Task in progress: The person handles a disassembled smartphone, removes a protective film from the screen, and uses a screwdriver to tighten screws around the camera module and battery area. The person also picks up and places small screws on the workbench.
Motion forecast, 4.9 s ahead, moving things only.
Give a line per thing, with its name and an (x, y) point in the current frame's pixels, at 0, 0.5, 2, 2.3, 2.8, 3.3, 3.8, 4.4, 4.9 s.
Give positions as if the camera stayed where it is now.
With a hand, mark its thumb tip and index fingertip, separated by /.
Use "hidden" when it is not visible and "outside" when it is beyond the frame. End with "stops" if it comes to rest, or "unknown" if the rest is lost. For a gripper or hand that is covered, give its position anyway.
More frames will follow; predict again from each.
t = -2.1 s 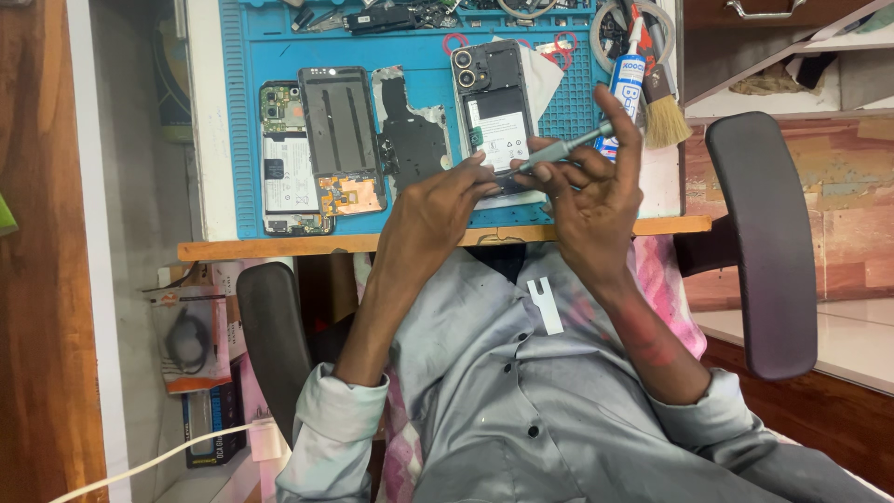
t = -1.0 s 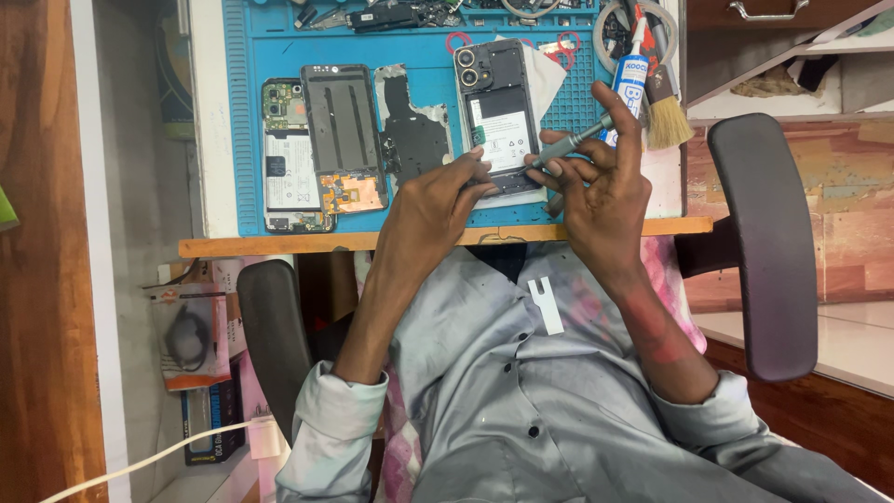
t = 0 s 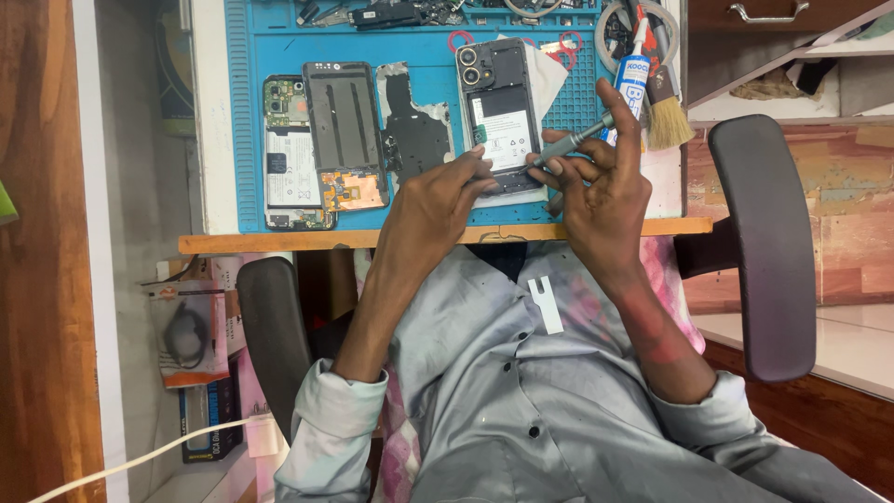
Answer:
grey precision screwdriver: (562, 147) (556, 150) (538, 155) (538, 158) (536, 160) (533, 163) (539, 154) (538, 159) (572, 150)
left hand: (484, 183)/(481, 150) (488, 184)/(483, 160) (485, 189)/(481, 151) (484, 191)/(483, 147) (482, 194)/(481, 151) (468, 177)/(473, 160) (474, 178)/(476, 167) (484, 187)/(481, 181) (498, 203)/(487, 149)
right hand: (561, 157)/(607, 85) (559, 162)/(586, 94) (542, 171)/(541, 128) (564, 169)/(540, 131) (553, 175)/(537, 130) (549, 174)/(531, 130) (544, 165)/(565, 103) (526, 174)/(579, 103) (557, 162)/(614, 91)

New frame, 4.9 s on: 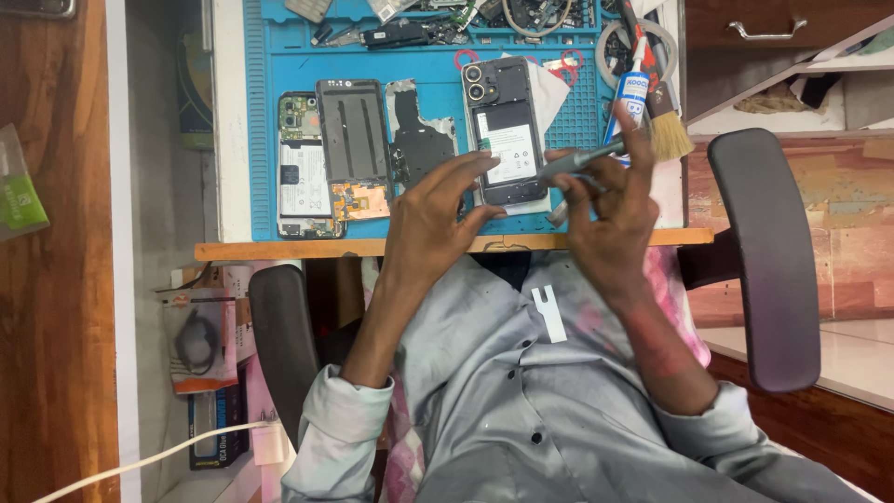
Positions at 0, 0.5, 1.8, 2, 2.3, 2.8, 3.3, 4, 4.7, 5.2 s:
grey precision screwdriver: (576, 162) (582, 164) (595, 150) (589, 156) (588, 156) (589, 156) (570, 169) (560, 182) stops
left hand: (503, 212)/(493, 160) (501, 216)/(492, 174) (502, 216)/(492, 179) (499, 215)/(491, 179) (500, 216)/(491, 181) (500, 216)/(491, 181) (499, 217)/(491, 182) (471, 191)/(457, 160) (358, 167)/(359, 139) (369, 158)/(364, 139)
right hand: (560, 173)/(616, 105) (593, 170)/(598, 109) (581, 163)/(620, 97) (581, 173)/(612, 102) (582, 175)/(611, 103) (576, 177)/(610, 101) (563, 189)/(581, 127) (565, 201)/(556, 156) (575, 196)/(552, 160) (558, 190)/(555, 141)

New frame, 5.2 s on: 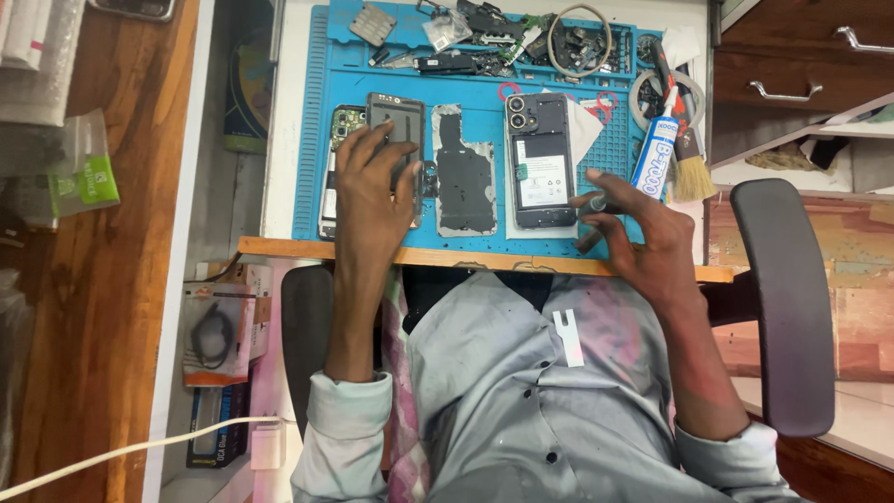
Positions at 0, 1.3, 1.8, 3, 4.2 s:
grey precision screwdriver: (590, 204) (490, 162) (517, 158) (525, 160) (575, 177)
left hand: (415, 167)/(412, 149) (401, 178)/(420, 146) (483, 207)/(468, 184) (479, 195)/(475, 185) (477, 205)/(477, 195)
right hand: (592, 213)/(595, 167) (487, 174)/(507, 103) (513, 165)/(546, 106) (523, 164)/(555, 110) (560, 189)/(599, 128)

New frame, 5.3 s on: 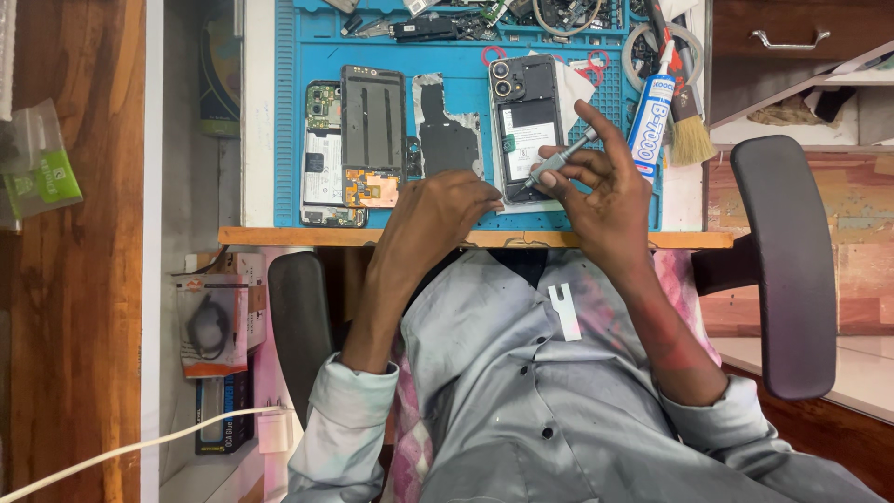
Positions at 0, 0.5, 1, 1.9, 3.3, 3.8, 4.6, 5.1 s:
grey precision screwdriver: (555, 162) (539, 183) (532, 186) (517, 185) (555, 163) (560, 162) (552, 161) (544, 166)
left hand: (495, 203)/(493, 199) (495, 204)/(492, 200) (468, 176)/(466, 168) (457, 174)/(455, 165) (496, 198)/(494, 190) (493, 196)/(489, 188) (481, 196)/(478, 186) (495, 202)/(491, 196)
right hand: (544, 178)/(581, 106) (536, 194)/(544, 140) (530, 206)/(523, 161) (522, 200)/(514, 157) (537, 177)/(596, 106) (543, 172)/(602, 105) (534, 174)/(583, 108) (535, 177)/(571, 113)

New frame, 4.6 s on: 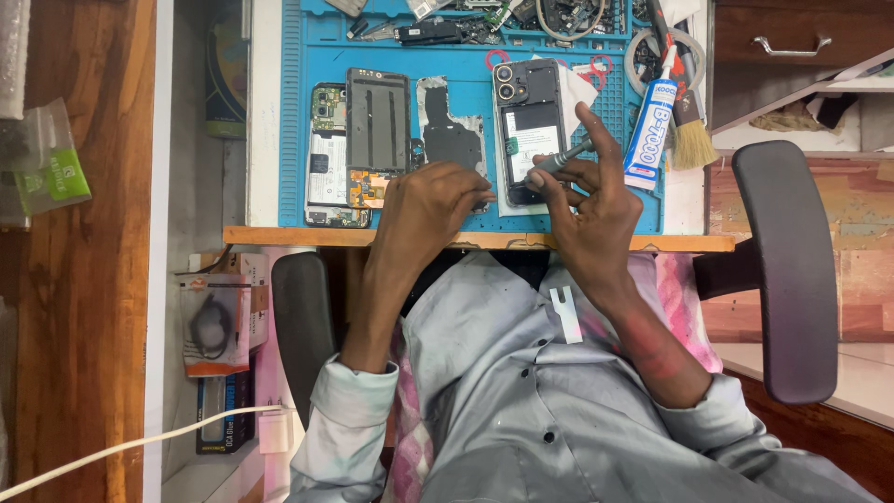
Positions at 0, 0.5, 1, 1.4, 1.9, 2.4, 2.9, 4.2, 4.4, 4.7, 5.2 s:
grey precision screwdriver: (555, 162) (547, 167) (512, 193) (524, 181) (531, 177) (527, 182) (538, 179) (523, 177) (537, 172) stops
left hand: (484, 196)/(481, 187) (497, 202)/(494, 197) (492, 199)/(492, 198) (495, 200)/(492, 197) (500, 201)/(494, 196) (501, 204)/(490, 199) (498, 199)/(491, 195) (527, 238)/(522, 243) (527, 234)/(522, 239) (484, 202)/(488, 196) (486, 195)/(472, 198)
right hand: (537, 174)/(586, 109) (537, 178)/(574, 114) (531, 200)/(508, 161) (524, 200)/(521, 148) (529, 193)/(527, 144) (535, 192)/(521, 149) (530, 190)/(537, 143) (539, 186)/(523, 139) (530, 184)/(539, 132) (534, 187)/(525, 139) (538, 188)/(532, 130)

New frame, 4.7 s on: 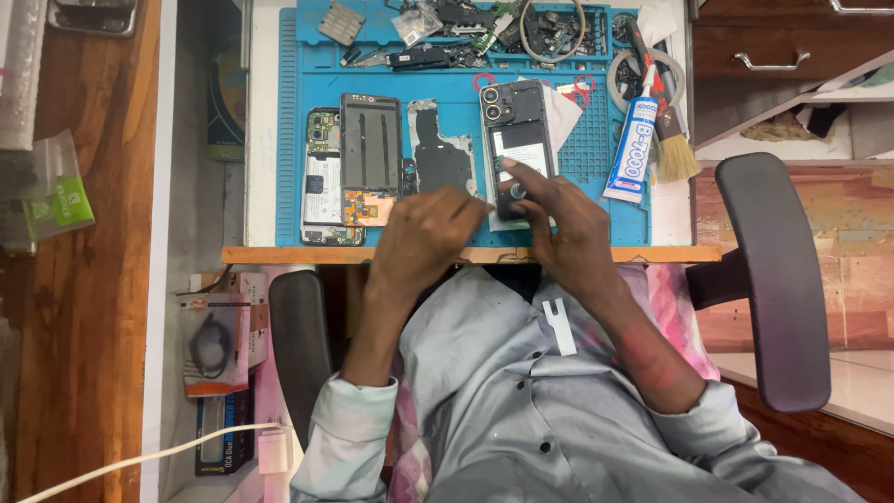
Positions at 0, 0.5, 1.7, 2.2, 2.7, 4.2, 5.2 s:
grey precision screwdriver: (514, 193) (518, 189) (505, 200) (510, 195) (509, 196) (516, 192) (584, 117)
right hand: (522, 202)/(509, 157) (525, 203)/(515, 149) (530, 208)/(496, 169) (524, 207)/(502, 163) (511, 211)/(498, 163) (540, 198)/(520, 158) (563, 130)/(622, 67)

